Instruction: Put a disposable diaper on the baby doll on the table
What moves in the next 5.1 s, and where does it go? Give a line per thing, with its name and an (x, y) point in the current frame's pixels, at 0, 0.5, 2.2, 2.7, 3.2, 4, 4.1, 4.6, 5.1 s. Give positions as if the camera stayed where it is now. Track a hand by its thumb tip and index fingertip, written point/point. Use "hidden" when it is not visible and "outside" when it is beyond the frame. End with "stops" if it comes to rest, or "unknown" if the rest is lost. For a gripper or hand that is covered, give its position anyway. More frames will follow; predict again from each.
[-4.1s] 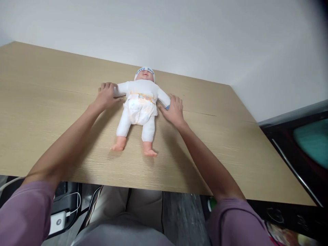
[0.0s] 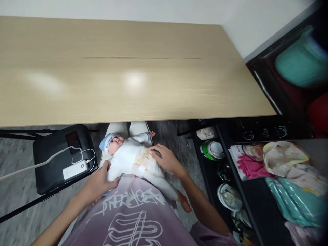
baby doll in white outfit and blue cap: (134, 159) (137, 160) (136, 154) (129, 157) (130, 166) (129, 166) (129, 166) (124, 166) (131, 178)
white patterned disposable diaper: (148, 163) (153, 165) (167, 177) hidden hidden (149, 150) stops
left hand: (117, 177)/(110, 171) (149, 167)/(147, 161) (162, 158)/(161, 151) (151, 158)/(154, 147) (150, 178)/(156, 168) (153, 187)/(160, 172) (140, 179)/(145, 167) (108, 175)/(101, 164) (106, 181)/(92, 166)
right hand: (151, 152)/(148, 151) (151, 149)/(150, 153) (157, 174)/(157, 171) unknown

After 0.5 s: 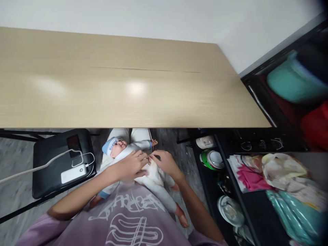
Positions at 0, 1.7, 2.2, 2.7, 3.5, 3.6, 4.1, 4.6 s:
baby doll in white outfit and blue cap: (137, 166) (136, 160) (131, 162) (130, 172) (130, 171) (129, 171) (124, 171) (132, 183)
white patterned disposable diaper: (153, 172) (166, 185) hidden hidden (148, 156) stops
left hand: (149, 173)/(147, 167) (161, 165)/(161, 157) (152, 164)/(154, 154) (150, 184)/(155, 175) (152, 193)/(160, 178) (140, 185)/(146, 173) (108, 180)/(101, 169) (106, 185)/(93, 169)
right hand: (151, 155)/(150, 160) (157, 181)/(157, 178) unknown

